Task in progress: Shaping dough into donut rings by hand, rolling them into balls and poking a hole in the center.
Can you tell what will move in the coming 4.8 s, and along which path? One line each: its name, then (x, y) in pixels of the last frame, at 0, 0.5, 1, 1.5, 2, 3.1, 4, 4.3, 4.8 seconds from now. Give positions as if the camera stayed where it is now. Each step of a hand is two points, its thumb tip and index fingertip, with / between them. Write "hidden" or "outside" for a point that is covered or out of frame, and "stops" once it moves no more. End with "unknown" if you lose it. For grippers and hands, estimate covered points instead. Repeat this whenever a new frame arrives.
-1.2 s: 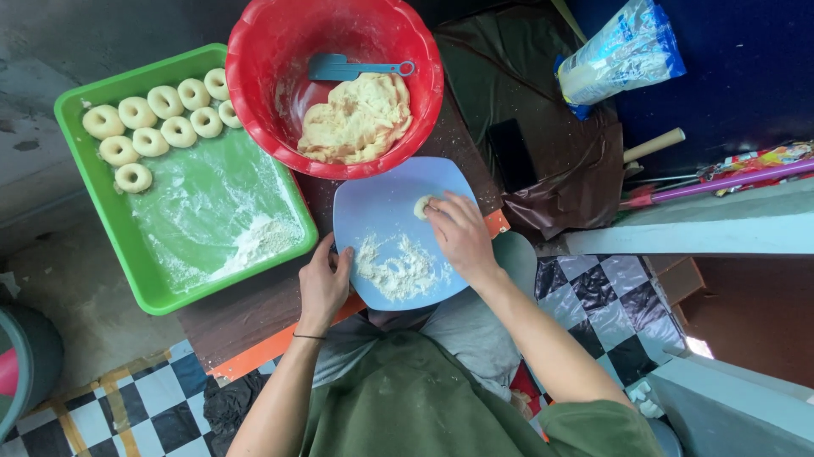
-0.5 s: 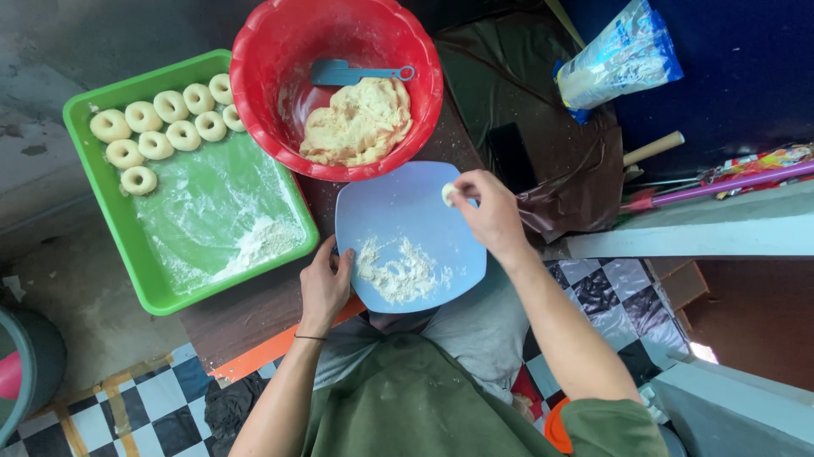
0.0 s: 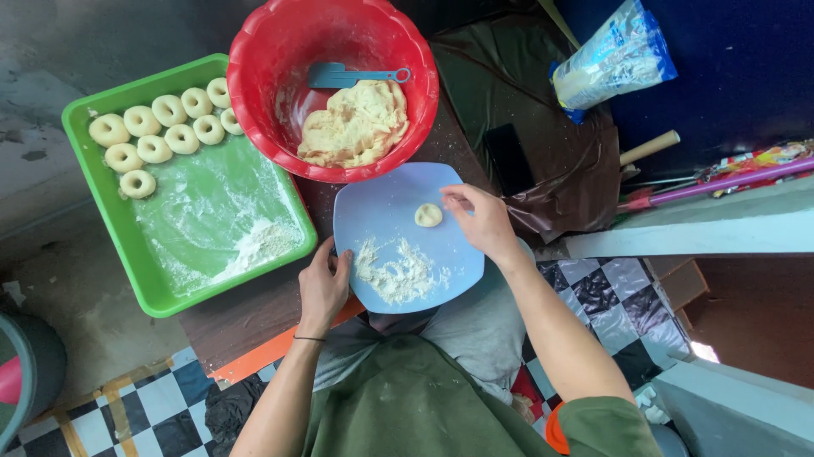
small piece of dough: (429, 216) (445, 202) (429, 221) (437, 204) (431, 218) (430, 217) stops
right hand: (448, 203)/(441, 192) (450, 206)/(445, 197) (450, 209)/(435, 189) (435, 210)/(442, 197) (455, 205)/(441, 192) (458, 233)/(433, 220) (446, 221)/(418, 211) (437, 235)/(418, 221) (434, 233)/(415, 217)

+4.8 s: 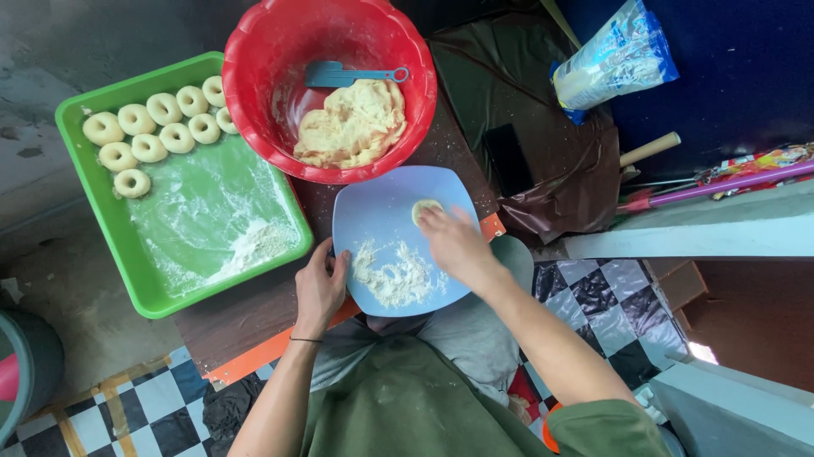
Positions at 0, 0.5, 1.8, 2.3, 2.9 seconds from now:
right hand: (433, 233)/(414, 216) (430, 219)/(416, 210) (422, 214)/(423, 206) (451, 250)/(423, 214) (455, 260)/(426, 230)

